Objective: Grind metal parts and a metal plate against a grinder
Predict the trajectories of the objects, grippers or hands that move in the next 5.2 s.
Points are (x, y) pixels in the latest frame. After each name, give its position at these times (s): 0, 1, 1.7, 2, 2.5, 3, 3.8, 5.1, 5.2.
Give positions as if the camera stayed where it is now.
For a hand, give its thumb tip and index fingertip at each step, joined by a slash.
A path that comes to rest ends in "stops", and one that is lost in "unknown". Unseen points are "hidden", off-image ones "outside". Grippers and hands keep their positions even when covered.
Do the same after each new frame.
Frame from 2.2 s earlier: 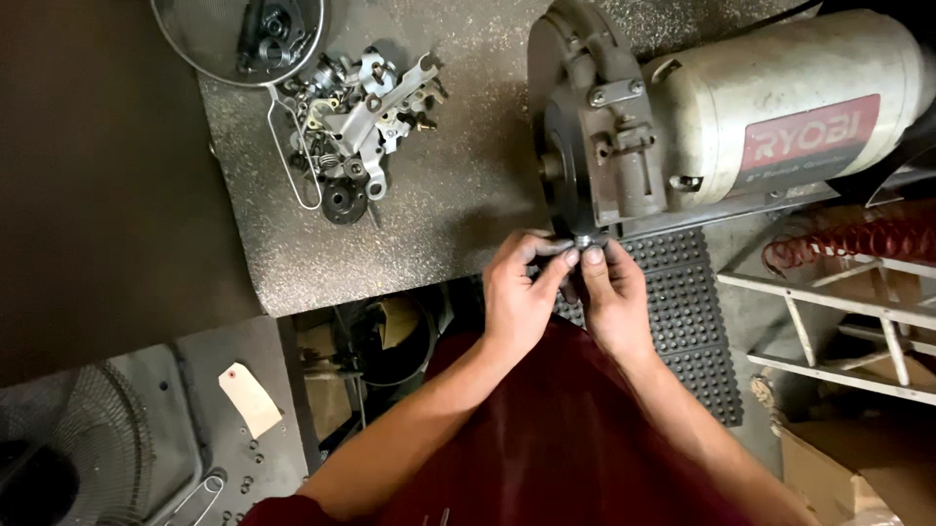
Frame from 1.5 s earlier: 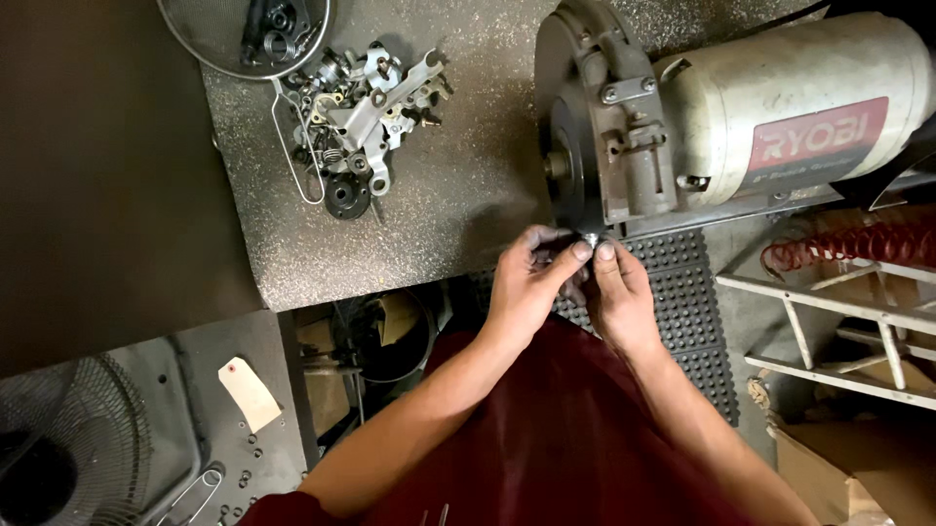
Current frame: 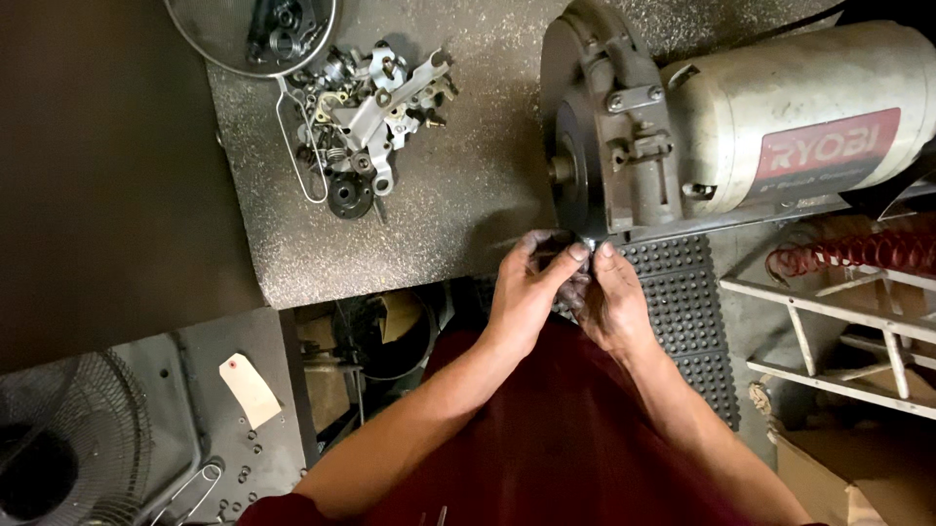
small shiny metal fitting: (589, 245) (621, 302) (615, 296) (623, 300) (606, 289) (581, 246) stops
left hand: (583, 246)/(572, 238) (619, 315)/(616, 282) (615, 306)/(607, 281) (616, 309)/(619, 283) (596, 300)/(595, 273) (573, 250)/(569, 245) (576, 246)/(570, 246) (573, 243)/(567, 250) (568, 243)/(563, 252)
right hand: (605, 241)/(580, 257) (640, 287)/(602, 285) (629, 317)/(623, 283) (627, 316)/(616, 297) (613, 304)/(607, 286) (592, 251)/(589, 265) (592, 250)/(581, 260) (580, 255)/(581, 256) (574, 254)/(581, 254)

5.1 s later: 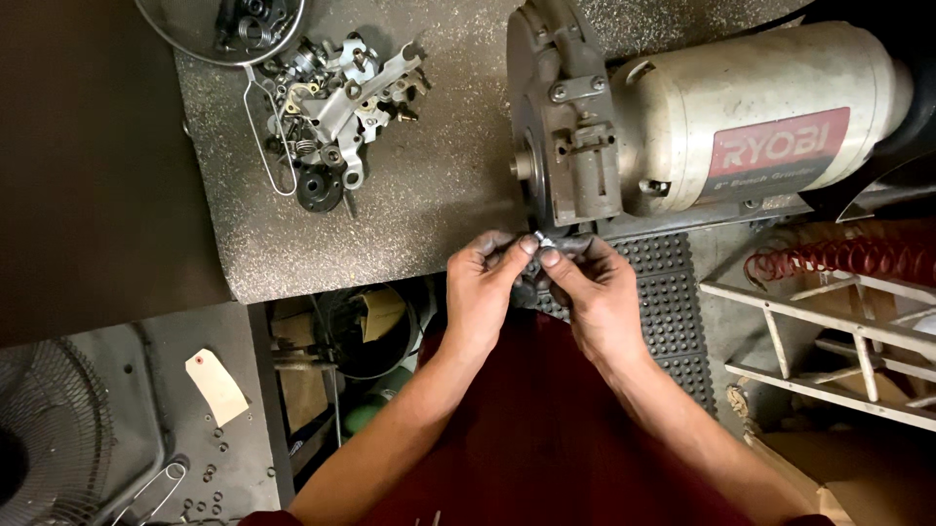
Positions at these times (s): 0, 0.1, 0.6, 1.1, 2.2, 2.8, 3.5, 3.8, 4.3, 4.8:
small shiny metal fitting: (543, 241) (543, 242) (546, 242) (547, 245) (543, 241) (568, 242) (501, 275) (411, 262) (319, 241) (305, 226)
left hand: (537, 240)/(532, 247) (533, 240)/(529, 250) (536, 240)/(529, 250) (544, 240)/(538, 243) (534, 240)/(532, 243) (560, 245)/(553, 252) (464, 293)/(461, 262) (359, 278)/(347, 254) (243, 261)/(227, 233) (225, 224)/(221, 207)
right hand: (544, 253)/(546, 254) (537, 251)/(545, 252) (549, 249)/(548, 257) (562, 246)/(542, 263) (547, 252)/(541, 268) (578, 251)/(568, 265) (509, 287)/(492, 266) (399, 283)/(411, 249) (283, 252)/(295, 227) (269, 234)/(271, 214)

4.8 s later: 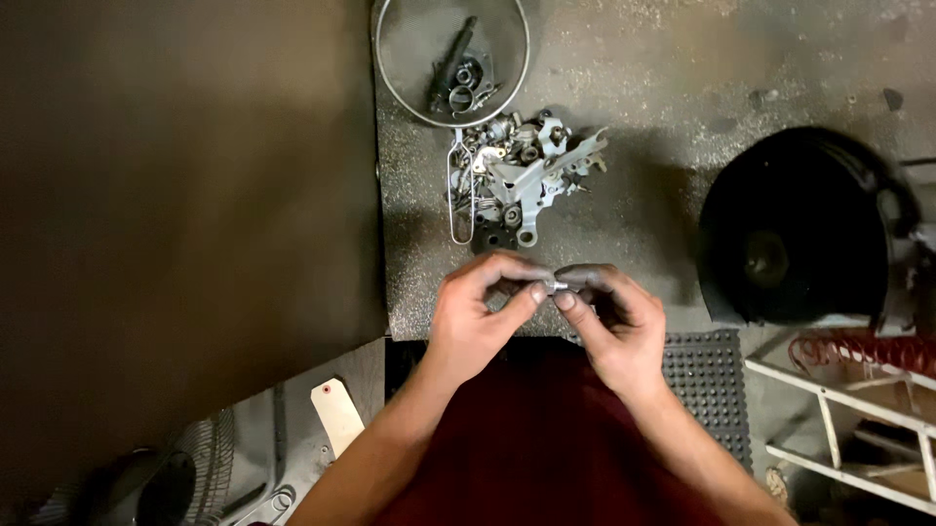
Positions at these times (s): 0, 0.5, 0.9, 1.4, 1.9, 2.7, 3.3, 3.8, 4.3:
small shiny metal fitting: (556, 286) (456, 115) (447, 42) stops
dark round metal plate with holes: (494, 238) (494, 238) (494, 238) (494, 238) (489, 247) (470, 247) (508, 243) (560, 288) (693, 349)
small gray metal washer: hidden hidden hidden hidden hidden (498, 100) (457, 23) stops
left hand: (543, 286)/(545, 271) (461, 114)/(458, 101) (508, 188)/(506, 168) (503, 248)/(497, 223) (498, 275)/(483, 236) (442, 249)/(457, 240) (469, 243)/(480, 223) (512, 281)/(535, 257) (703, 395)/(705, 328)
right hand: (555, 295)/(562, 278) (541, 250)/(547, 252) (565, 241)/(574, 250) (539, 247)/(553, 240) (517, 230)/(515, 222) (486, 112)/(494, 77) (523, 258)/(529, 206) (573, 338)/(582, 263) (704, 390)/(713, 349)

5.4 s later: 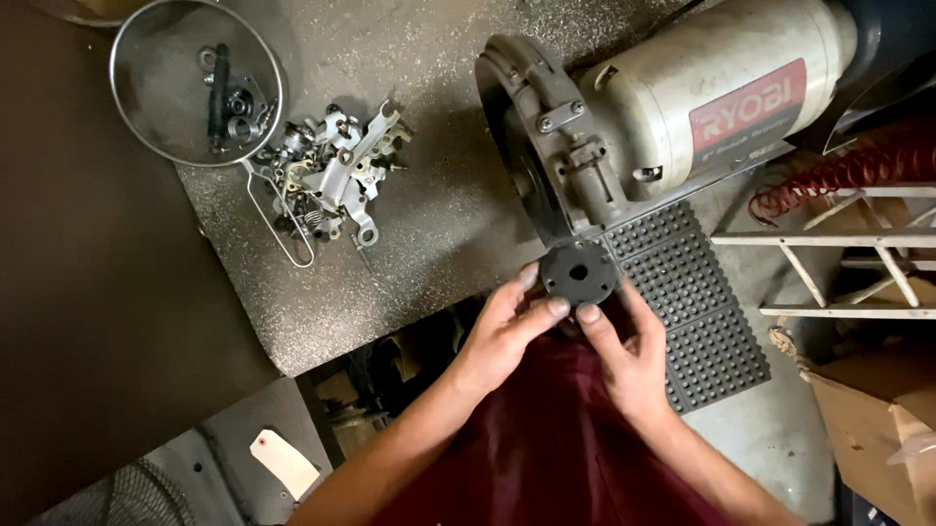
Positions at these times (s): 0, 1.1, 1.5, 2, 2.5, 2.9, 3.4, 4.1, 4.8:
dark round metal plate with holes: (578, 273) (545, 251) (533, 240) (544, 262) (564, 302) (553, 251) (544, 247) (541, 246) (559, 253)
left hand: (577, 296)/(578, 267) (536, 263)/(546, 262) (526, 253)/(538, 247) (539, 282)/(546, 254) (533, 324)/(537, 295) (536, 260)/(539, 253) (531, 260)/(530, 252) (534, 258)/(531, 248) (538, 266)/(540, 284)
right hand: (581, 299)/(582, 272) (555, 277)/(555, 283) (543, 263)/(542, 279) (544, 286)/(546, 291) (597, 326)/(578, 277) (555, 274)/(547, 268) (544, 265)/(536, 264) (546, 259)/(537, 262) (557, 276)/(547, 249)

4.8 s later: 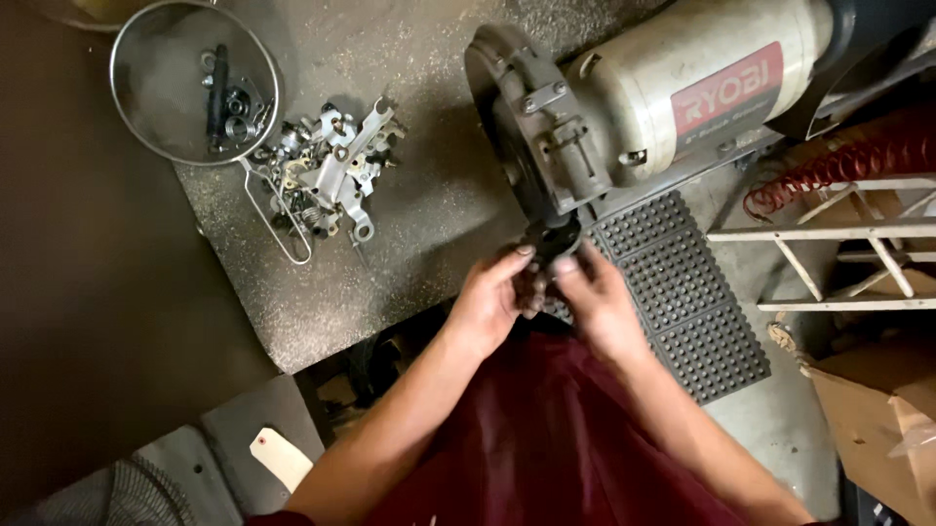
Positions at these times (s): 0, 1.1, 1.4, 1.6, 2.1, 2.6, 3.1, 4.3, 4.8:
left hand: (532, 252)/(535, 270) (518, 245)/(529, 248) (525, 264)/(531, 270) (520, 230)/(524, 275) (530, 226)/(532, 241) (526, 224)/(526, 239) (522, 234)/(524, 244) (522, 234)/(526, 257) (537, 242)/(540, 243)
right hand: (552, 259)/(542, 236) (546, 245)/(537, 263) (550, 265)/(531, 260) (559, 256)/(539, 246) (562, 244)/(539, 238) (550, 231)/(531, 241) (546, 238)/(534, 246) (546, 245)/(536, 245) (547, 237)/(549, 238)

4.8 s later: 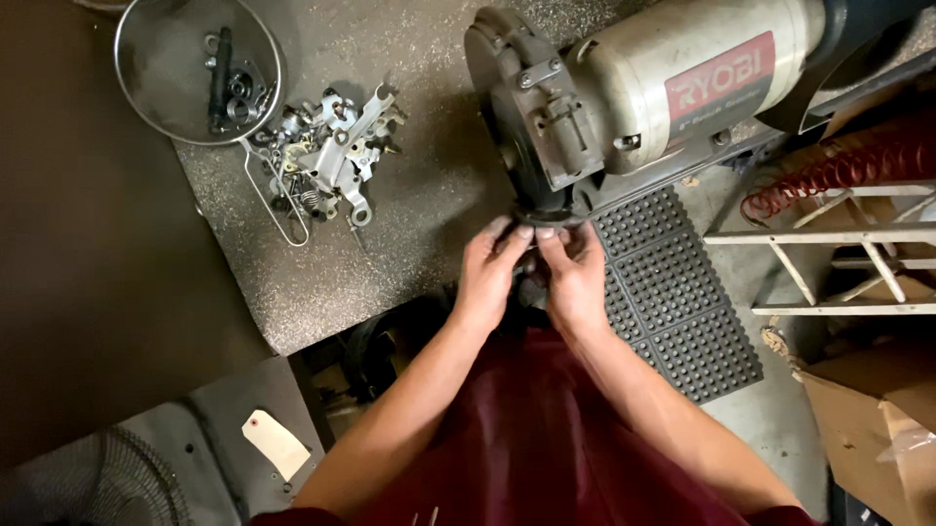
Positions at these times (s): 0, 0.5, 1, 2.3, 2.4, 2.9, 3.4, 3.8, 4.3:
left hand: (533, 228)/(536, 229) (525, 208)/(530, 220) (527, 211)/(529, 215) (508, 226)/(523, 246) (514, 214)/(525, 238) (519, 231)/(523, 227) (540, 215)/(551, 243) (525, 205)/(547, 230) (512, 212)/(538, 236)
right hand: (543, 223)/(545, 225) (536, 218)/(545, 219) (534, 215)/(545, 217) (541, 254)/(553, 245) (535, 252)/(552, 242) (530, 247)/(553, 256) (548, 246)/(567, 232) (539, 253)/(578, 244) (561, 241)/(570, 242)

